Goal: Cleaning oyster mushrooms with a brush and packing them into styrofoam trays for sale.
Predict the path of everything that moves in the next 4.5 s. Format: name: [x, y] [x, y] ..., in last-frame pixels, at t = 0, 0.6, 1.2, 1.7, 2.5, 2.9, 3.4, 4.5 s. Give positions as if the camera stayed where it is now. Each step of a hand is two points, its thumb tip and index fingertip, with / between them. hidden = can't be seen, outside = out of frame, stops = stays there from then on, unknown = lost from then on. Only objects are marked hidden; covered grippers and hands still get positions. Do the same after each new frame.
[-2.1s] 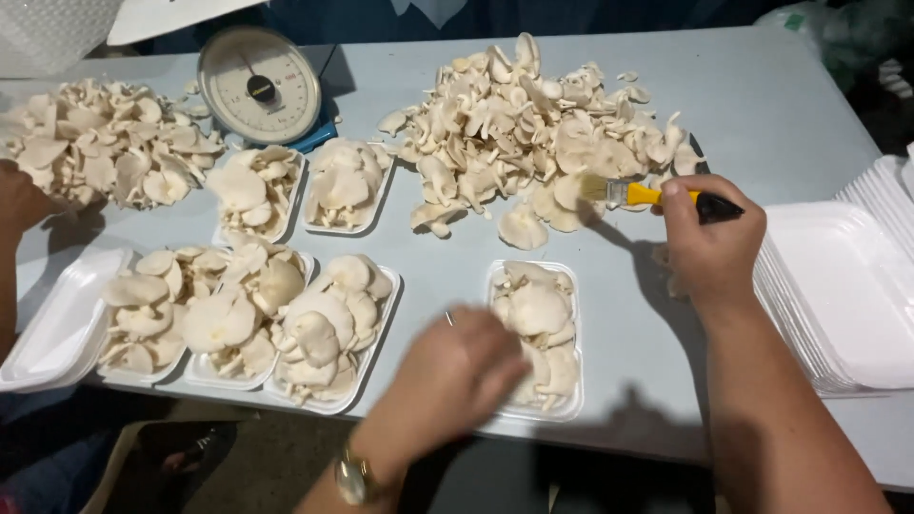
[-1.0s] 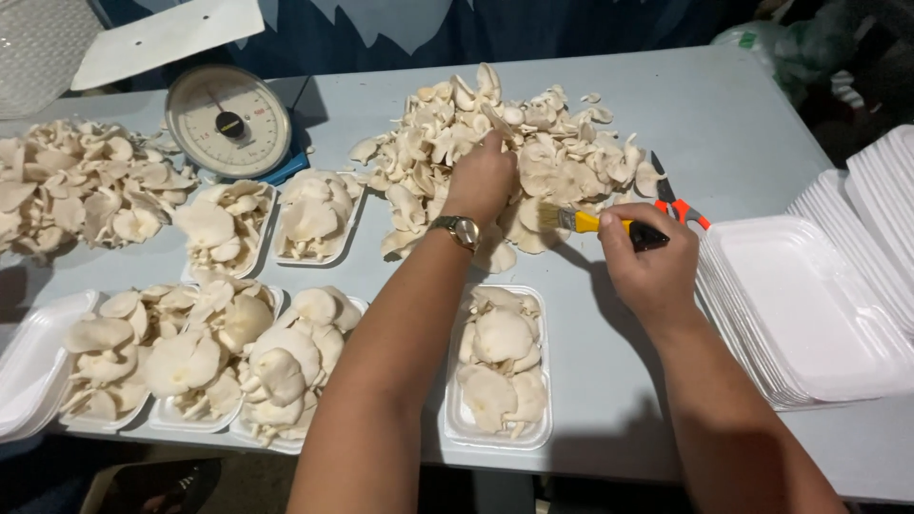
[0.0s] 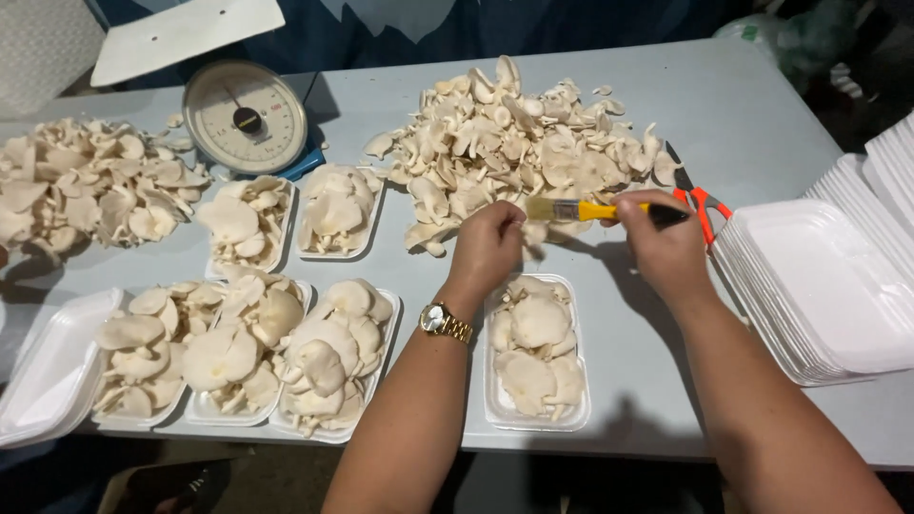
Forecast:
yellow and black paintbrush: [600, 211] [591, 214] [625, 204] [617, 212] [620, 213] [621, 211] [618, 211] [593, 217]
small oyster mushroom: [528, 228] [504, 219] [498, 218] [498, 391] [503, 377] hidden hidden hidden
large fan-shaped oyster mushroom: [519, 245] [519, 245] [519, 245] [519, 245] [519, 245] [519, 245] [519, 245] [517, 225]
left hand: [515, 227]/[522, 222] [500, 214]/[503, 210] [494, 212]/[492, 213] [498, 414]/[498, 402] [496, 381]/[498, 372] [529, 390]/[536, 366] [523, 240]/[525, 235] [504, 204]/[503, 193]
right hand: [625, 199]/[616, 202] [631, 199]/[617, 204] [651, 190]/[647, 197] [638, 200]/[634, 203] [637, 202]/[632, 205] [638, 202]/[633, 202] [634, 203]/[629, 204] [613, 210]/[604, 210]

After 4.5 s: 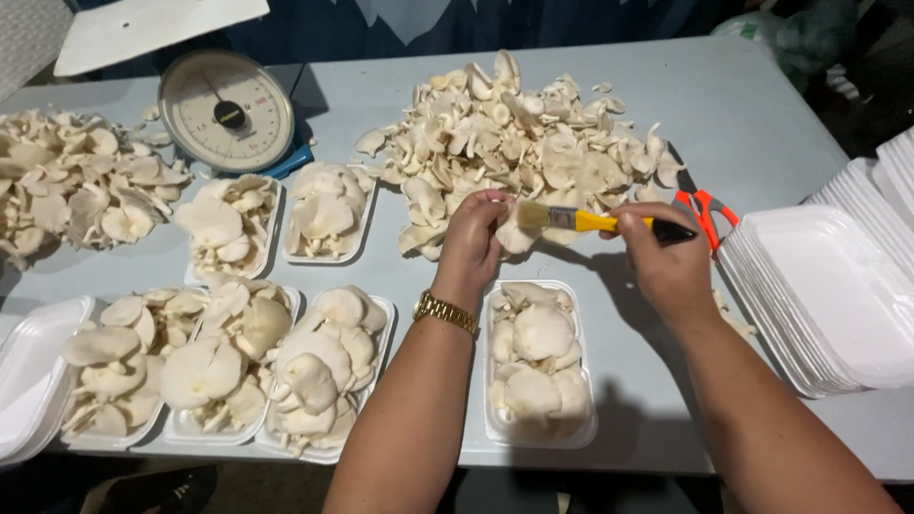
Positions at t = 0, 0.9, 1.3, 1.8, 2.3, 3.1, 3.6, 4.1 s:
yellow and black paintbrush: [600, 223] [608, 228] [580, 234] [607, 241] [619, 223] [624, 234] [652, 248] [633, 266]
large fan-shaped oyster mushroom: [517, 228] [543, 224] [517, 194] [515, 196] [509, 195] [509, 211] [534, 197] [573, 211]
left hand: [504, 207]/[501, 195] [523, 223]/[515, 202] [522, 230]/[516, 203] [509, 231]/[508, 201] [507, 225]/[507, 197] [517, 240]/[517, 202] [534, 245]/[540, 204] [554, 232]/[572, 205]
right hand: [621, 215]/[611, 215] [630, 219]/[624, 219] [597, 238]/[594, 233] [626, 233]/[620, 241] [647, 223]/[635, 223] [645, 224]/[633, 232] [604, 252]/[592, 240] [575, 253]/[581, 240]

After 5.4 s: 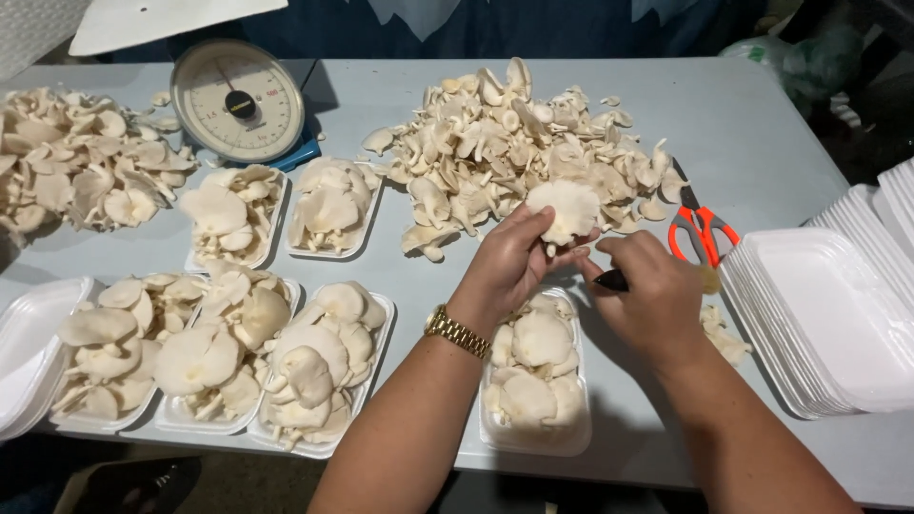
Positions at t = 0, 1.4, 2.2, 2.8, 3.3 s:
yellow and black paintbrush: [643, 281] [599, 247] [645, 222] [639, 232] [637, 229]
large fan-shaped oyster mushroom: [563, 211] [538, 214] [540, 253] [525, 390] [549, 372]
left hand: [551, 213]/[567, 198] [515, 205]/[526, 212] [547, 272]/[530, 238] [526, 392]/[508, 371] [550, 387]/[546, 381]
right hand: [587, 258]/[595, 248] [627, 240]/[622, 246] [661, 213]/[656, 223] [648, 223]/[643, 230] [645, 224]/[642, 228]

